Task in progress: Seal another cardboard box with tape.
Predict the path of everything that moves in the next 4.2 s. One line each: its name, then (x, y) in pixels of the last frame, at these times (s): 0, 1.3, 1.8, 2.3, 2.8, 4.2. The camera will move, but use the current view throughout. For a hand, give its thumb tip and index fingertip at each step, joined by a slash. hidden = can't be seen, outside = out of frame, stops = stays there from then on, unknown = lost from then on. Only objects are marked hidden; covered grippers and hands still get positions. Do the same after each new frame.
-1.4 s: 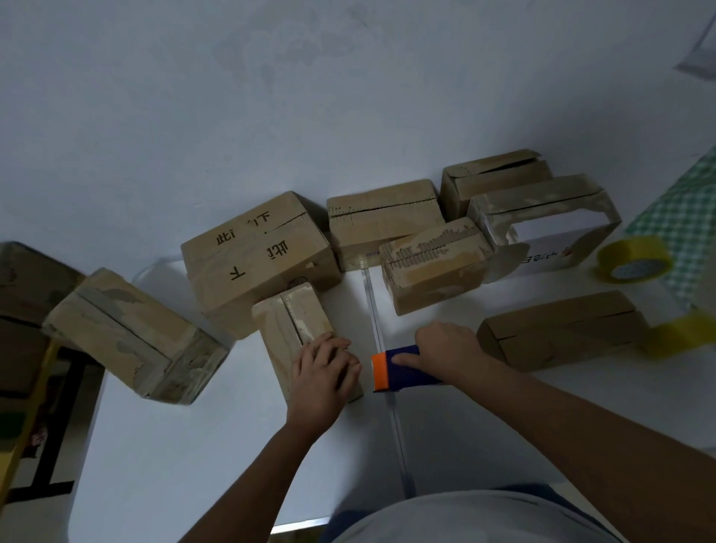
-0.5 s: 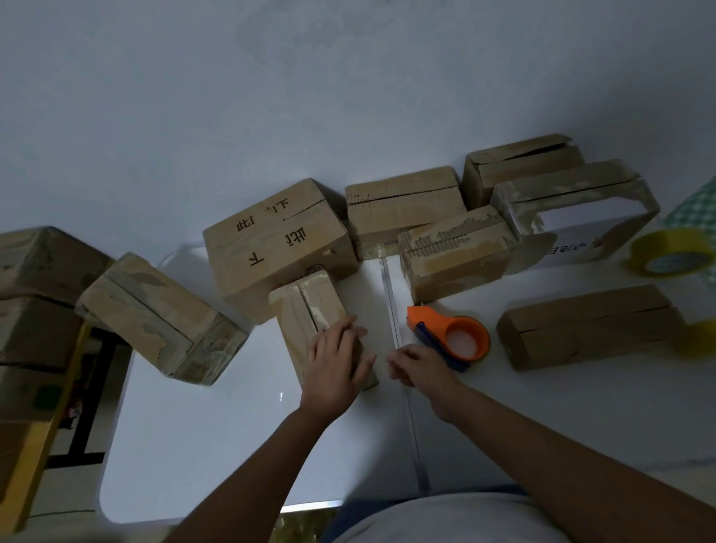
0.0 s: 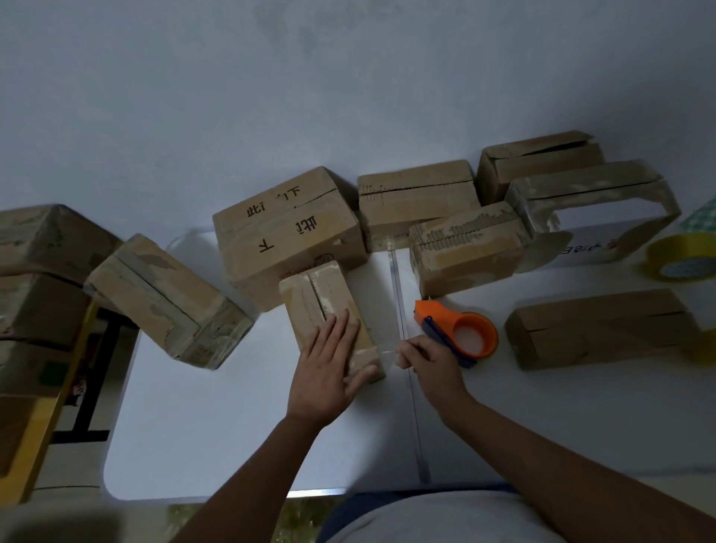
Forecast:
left hand: (371, 362)/(352, 321) (372, 371)/(351, 327) (372, 373)/(353, 329) (373, 378)/(354, 330) (367, 391)/(359, 331) (297, 391)/(302, 391)
right hand: (405, 345)/(398, 357) (381, 336)/(379, 348) (370, 340)/(370, 341) (358, 356)/(359, 324) (361, 387)/(368, 333) (321, 396)/(319, 345)

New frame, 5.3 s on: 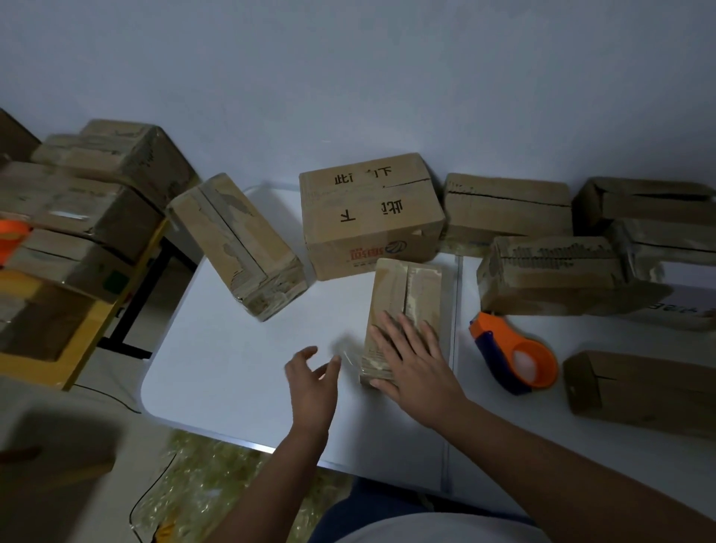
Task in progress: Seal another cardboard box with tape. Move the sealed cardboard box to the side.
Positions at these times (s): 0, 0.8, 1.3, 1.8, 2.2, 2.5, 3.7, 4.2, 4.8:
small narrow cardboard box: (403, 321) (403, 322) (402, 327) (345, 344) (260, 333) (260, 334) (238, 340) stops
large cardboard box with Chinese characters: (370, 214) (370, 214) (370, 214) (370, 214) (370, 214) (370, 214) (375, 221) (387, 269) (399, 279)
left hand: (334, 353)/(323, 348) (341, 391)/(357, 351) (350, 344)/(349, 323) (398, 332)/(396, 291) (330, 321)/(319, 290) (317, 330)/(321, 306) (328, 234)/(315, 217) (352, 255)/(333, 237) (375, 284)/(360, 255)
right hand: (373, 377)/(379, 327) (383, 387)/(380, 326) (403, 328)/(418, 290) (428, 335)/(430, 324) (409, 326)/(408, 321) (398, 326)/(400, 325) (436, 239)/(440, 241) (482, 331)/(484, 330) (523, 350)/(519, 357)

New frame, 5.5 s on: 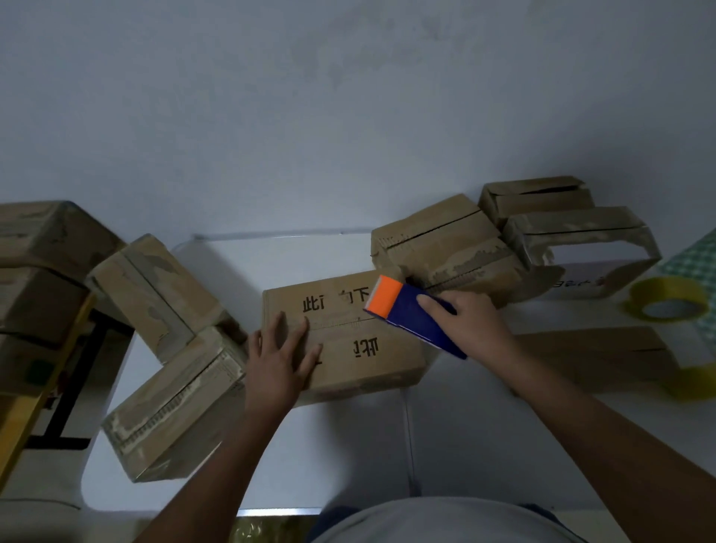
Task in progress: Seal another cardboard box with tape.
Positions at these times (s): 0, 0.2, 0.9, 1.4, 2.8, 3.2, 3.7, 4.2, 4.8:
orange and blue tape dispenser: (416, 316) (391, 330) (389, 352) (389, 352) (406, 346) (404, 344) (405, 346) (400, 344) (471, 366)
large cardboard box with Chinese characters: (343, 336) (360, 358) (381, 368) (376, 366) stops
left hand: (315, 350)/(302, 329) (325, 369)/(315, 343) (325, 347)/(330, 341) (339, 325)/(350, 336) (273, 333)/(275, 337) (297, 343)/(301, 349) (292, 324)/(299, 347) (302, 317)/(308, 337) (305, 314)/(288, 308)
right hand: (421, 294)/(440, 322) (390, 303)/(414, 330) (391, 325)/(407, 344) (390, 326)/(405, 344) (387, 323)/(420, 332) (384, 323)/(416, 330) (381, 323)/(411, 325) (376, 322)/(412, 329) (442, 341)/(479, 359)

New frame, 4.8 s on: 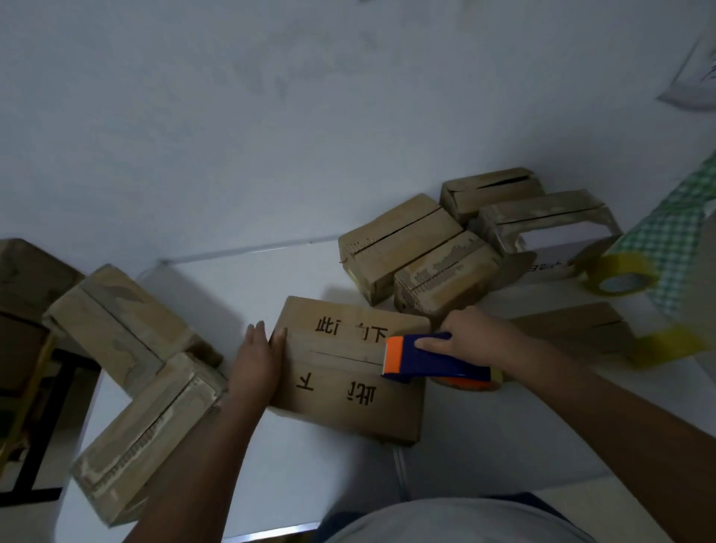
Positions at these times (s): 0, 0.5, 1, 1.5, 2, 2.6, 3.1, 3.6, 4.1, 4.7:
orange and blue tape dispenser: (439, 360) (389, 368) (395, 369) (395, 373) (405, 379) (427, 396) (398, 384) (440, 368) stops
large cardboard box with Chinese characters: (349, 368) (307, 352) (303, 347) (294, 337) (287, 332) (288, 326) (288, 326) (310, 321) (309, 323) (319, 333)
left hand: (277, 328)/(260, 324) (305, 334)/(286, 301) (314, 323)/(283, 293) (336, 344)/(317, 310) (321, 335)/(312, 302) (356, 348)/(332, 321) (352, 351)/(332, 325) (345, 394)/(342, 332) (320, 396)/(336, 340) (327, 405)/(338, 357)
right hand: (411, 340)/(448, 353) (370, 342)/(402, 349) (378, 346)/(414, 362) (380, 350)/(411, 371) (395, 358)/(423, 379) (413, 378)/(443, 391) (382, 361)/(407, 368) (435, 383)/(444, 372) (338, 392)/(335, 393) (428, 387)/(444, 384)

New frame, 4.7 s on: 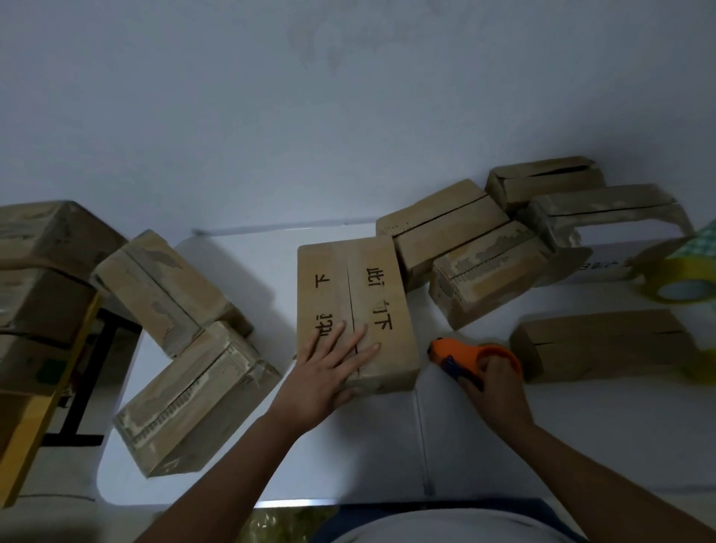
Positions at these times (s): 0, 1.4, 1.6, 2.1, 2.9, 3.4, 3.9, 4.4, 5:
orange and blue tape dispenser: (473, 362) (460, 345) (450, 349) (471, 355) (468, 366) (479, 355) (469, 344) (466, 342) (449, 364)
left hand: (358, 388)/(372, 341) (390, 335)/(405, 340) (379, 341)/(391, 346) (289, 357)/(298, 363) (285, 358)/(289, 373) (277, 358)/(282, 372) (278, 361)/(281, 376) (280, 366)/(284, 381) (285, 355)/(269, 370)
right hand: (460, 380)/(478, 380) (457, 314)/(462, 326) (431, 323)/(455, 334) (454, 334)/(481, 342) (453, 347)/(471, 348) (464, 337)/(484, 340) (447, 326)/(477, 324) (440, 327)/(468, 321) (419, 344)/(462, 346)

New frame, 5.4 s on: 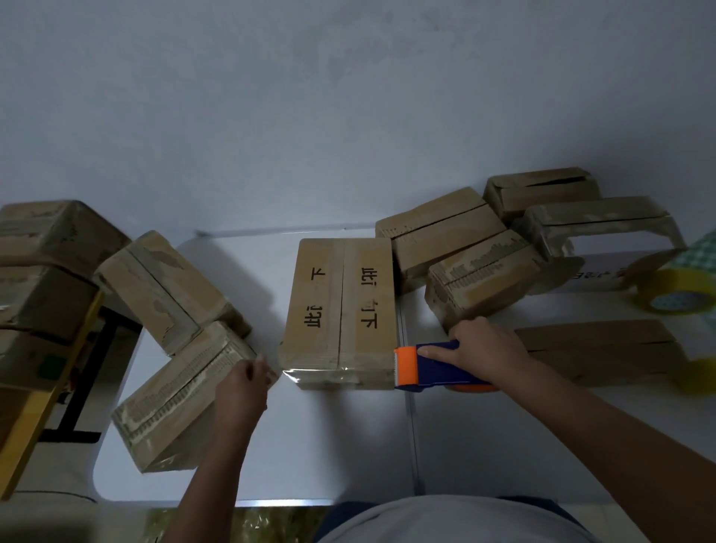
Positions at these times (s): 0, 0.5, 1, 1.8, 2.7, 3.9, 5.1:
orange and blue tape dispenser: (443, 367) (446, 367) (446, 367) (481, 372) (457, 365) (477, 363) (477, 363)
left hand: (266, 353)/(269, 372) (243, 345)/(248, 349) (372, 344)/(375, 316) (386, 344)/(392, 317) (410, 352)/(408, 345) (385, 335)/(392, 326) (408, 391)/(388, 338)
right hand: (416, 346)/(454, 353) (418, 346)/(454, 353) (420, 345)/(459, 355) (457, 350)/(496, 361) (441, 343)/(474, 349) (430, 355)/(425, 363) (434, 355)/(427, 372)

